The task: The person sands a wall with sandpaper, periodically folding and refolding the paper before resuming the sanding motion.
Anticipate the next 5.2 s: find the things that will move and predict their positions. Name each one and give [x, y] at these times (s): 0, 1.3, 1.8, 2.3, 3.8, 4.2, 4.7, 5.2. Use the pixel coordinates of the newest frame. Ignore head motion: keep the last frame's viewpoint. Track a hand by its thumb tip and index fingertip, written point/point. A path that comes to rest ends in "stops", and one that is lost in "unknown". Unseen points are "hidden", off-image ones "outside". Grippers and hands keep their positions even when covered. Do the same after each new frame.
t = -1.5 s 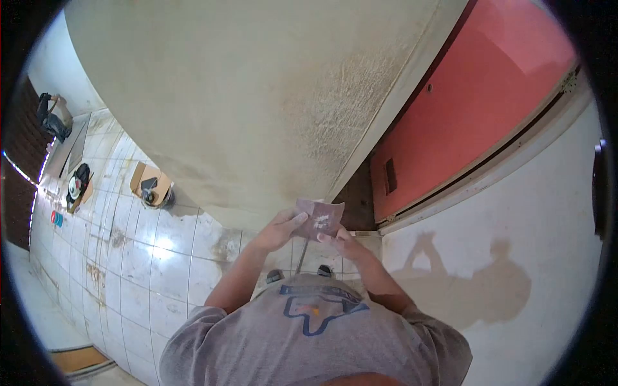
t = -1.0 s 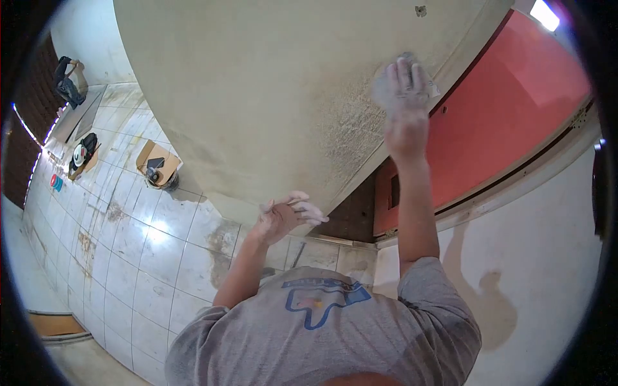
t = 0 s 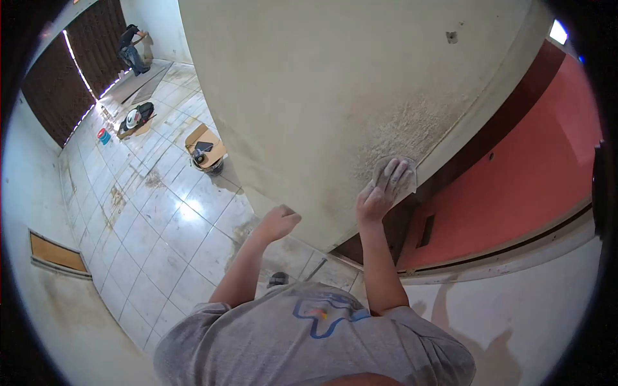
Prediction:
reddish-brown sandpaper sheet: [396, 177] [360, 170] [342, 167] [413, 138] [380, 176] [407, 107] [437, 137] [387, 163]
left hand: [297, 217]/[287, 223] [303, 153]/[305, 136] [325, 167]/[329, 137] [329, 166]/[330, 164] [300, 139]/[303, 137] [295, 138]/[295, 126] [281, 132]/[282, 123] [304, 145]/[303, 138]
right hand: [374, 176]/[394, 157] [346, 179]/[354, 162] [346, 194]/[352, 164] [399, 148]/[412, 122] [360, 178]/[364, 155] [379, 116]/[389, 82] [417, 135]/[428, 113] [375, 167]/[379, 145]

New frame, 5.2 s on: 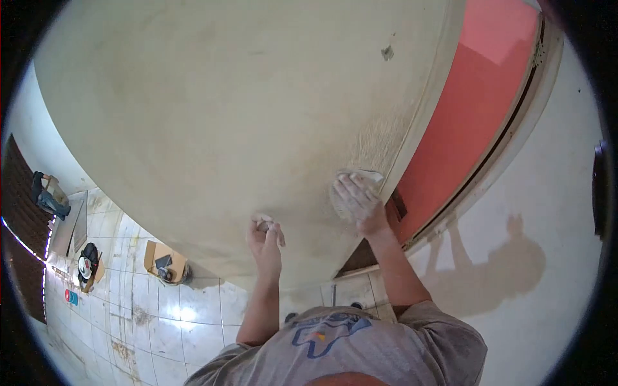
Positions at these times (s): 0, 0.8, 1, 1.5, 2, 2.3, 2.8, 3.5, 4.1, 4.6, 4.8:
reddish-brown sandpaper sheet: [355, 190] [394, 142] [404, 113] [393, 142] [363, 203] [405, 126] [384, 158] [385, 176] [352, 222] [405, 110] [361, 194]
left hand: [274, 223]/[268, 218] [308, 222]/[297, 215] [309, 234]/[297, 221] [287, 232]/[280, 221] [298, 239]/[299, 224] [299, 224]/[301, 221] [318, 234]/[318, 222] [291, 251]/[296, 243] [307, 260]/[309, 259] [342, 276]/[343, 273] [327, 282]/[339, 283]
right hand: [347, 199]/[339, 179] [376, 161]/[369, 137] [382, 134]/[379, 99] [375, 157]/[375, 131] [350, 207]/[357, 190] [382, 133]/[398, 103] [364, 164]/[372, 136] [370, 181]/[376, 156] [345, 223]/[345, 206] [397, 104]/[402, 69] [347, 201]/[345, 180]

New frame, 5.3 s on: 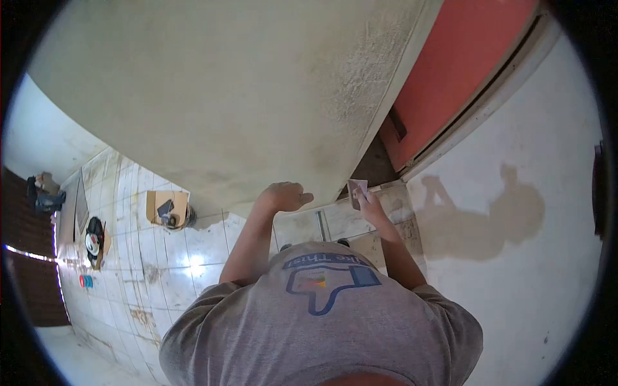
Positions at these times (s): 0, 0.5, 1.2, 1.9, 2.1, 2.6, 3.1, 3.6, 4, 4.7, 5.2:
reddish-brown sandpaper sheet: [357, 193] [401, 93] [368, 48] [357, 9] [343, 17] [347, 10] [328, 97] [332, 87] [355, 137] [388, 97] [365, 179]
left hand: [308, 197]/[295, 202] [295, 150]/[291, 165] [277, 136]/[251, 150] [250, 112]/[242, 136] [246, 117]/[243, 140] [252, 130]/[253, 140] [253, 134]/[255, 146] [257, 134]/[259, 146] [249, 128]/[251, 143] [275, 126]/[273, 144] [319, 148]/[312, 156]
right hand: [356, 191]/[355, 192] [387, 102]/[398, 73] [353, 56]/[360, 26] [331, 26]/outside [322, 37]/[328, 2] [318, 31]/outside [311, 114]/[307, 91] [311, 106]/[303, 83] [346, 140]/[355, 118] [370, 110]/[370, 86] [374, 175]/[367, 169]

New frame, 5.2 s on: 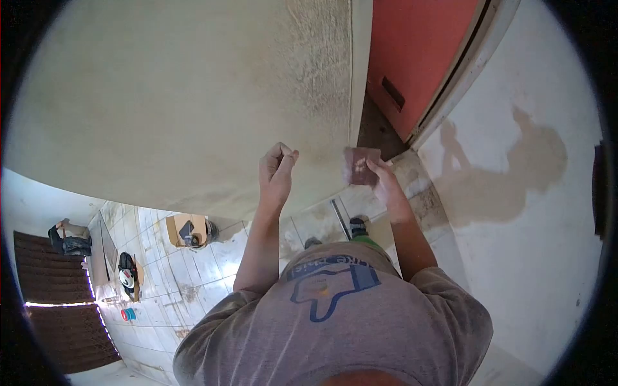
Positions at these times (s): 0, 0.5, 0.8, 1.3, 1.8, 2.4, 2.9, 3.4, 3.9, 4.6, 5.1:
reddish-brown sandpaper sheet: [361, 166] [308, 184] [278, 176] [302, 173] [288, 159] [300, 164] [295, 171] [325, 166] [310, 180] [323, 181] [273, 172]
left hand: [294, 151]/[290, 162] [305, 192]/[305, 180] [287, 178]/[287, 176] [301, 175]/[301, 171] [295, 166]/[293, 161] [291, 161]/[288, 152] [265, 164]/[277, 143] [317, 159]/[316, 153] [305, 178]/[301, 171] [316, 192]/[309, 182] [267, 178]/[249, 165]
right hand: [369, 160]/[362, 154] [327, 179]/[327, 163] [318, 183]/[323, 146] [323, 172]/[321, 163] [319, 188]/[316, 159] [306, 172]/[299, 162] [302, 180]/[297, 155] [326, 162]/[326, 145] [316, 178]/[315, 166] [337, 188]/[324, 161] [288, 184]/[268, 165]

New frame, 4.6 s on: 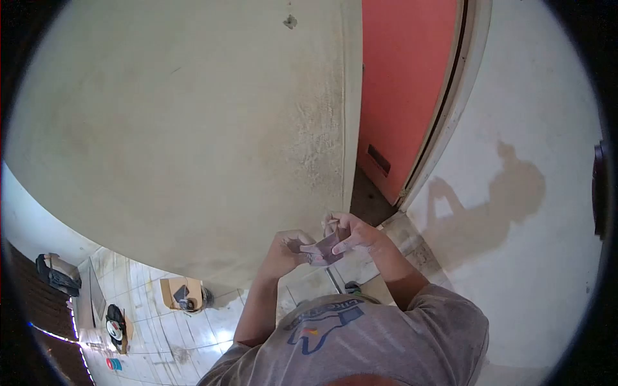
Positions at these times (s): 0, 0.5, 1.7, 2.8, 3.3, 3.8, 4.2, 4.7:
reddish-brown sandpaper sheet: [323, 249] [280, 243] [267, 131] [291, 126] [298, 180] [295, 130] [303, 126] [297, 188]
left hand: [317, 259]/[311, 251] [275, 248]/[259, 236] [259, 242]/[270, 251] [263, 256]/[275, 262] [247, 255]/[271, 258] [228, 259]/[267, 259] [223, 245]/[272, 249] [228, 239]/[276, 238]
right hand: [336, 254]/[324, 231] [295, 253]/[276, 237] [260, 163]/[246, 132] [270, 153]/[261, 127] [287, 198]/[281, 173] [282, 149]/[278, 118] [292, 141]/[289, 111] [289, 200]/[280, 179]

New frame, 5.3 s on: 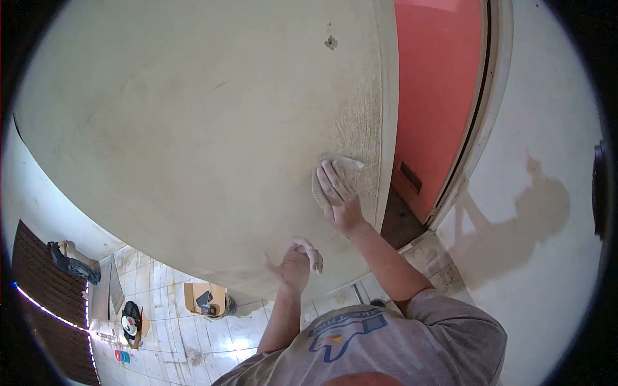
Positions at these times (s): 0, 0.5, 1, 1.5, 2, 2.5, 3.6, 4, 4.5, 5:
reddish-brown sandpaper sheet: [334, 177] [335, 141] [340, 116] [359, 110] [349, 172] [364, 181] [340, 158] [349, 184] [317, 162] [345, 133]
left hand: [256, 253]/[307, 245] [251, 259]/[296, 251] [275, 245]/[298, 248] [278, 243]/[300, 249] [265, 244]/[286, 250] [245, 243]/[259, 240] [285, 239]/[293, 247] [291, 243]/[298, 250] [288, 249]/[293, 255] [277, 252]/[281, 257]
right hand: [324, 192]/[313, 169] [314, 163]/[307, 137] [319, 138]/[314, 106] [338, 126]/[346, 91] [336, 184]/[341, 156] [350, 191]/[354, 166] [327, 182]/[318, 156] [337, 201]/[329, 178] [308, 192]/[292, 165] [334, 151]/[329, 120]

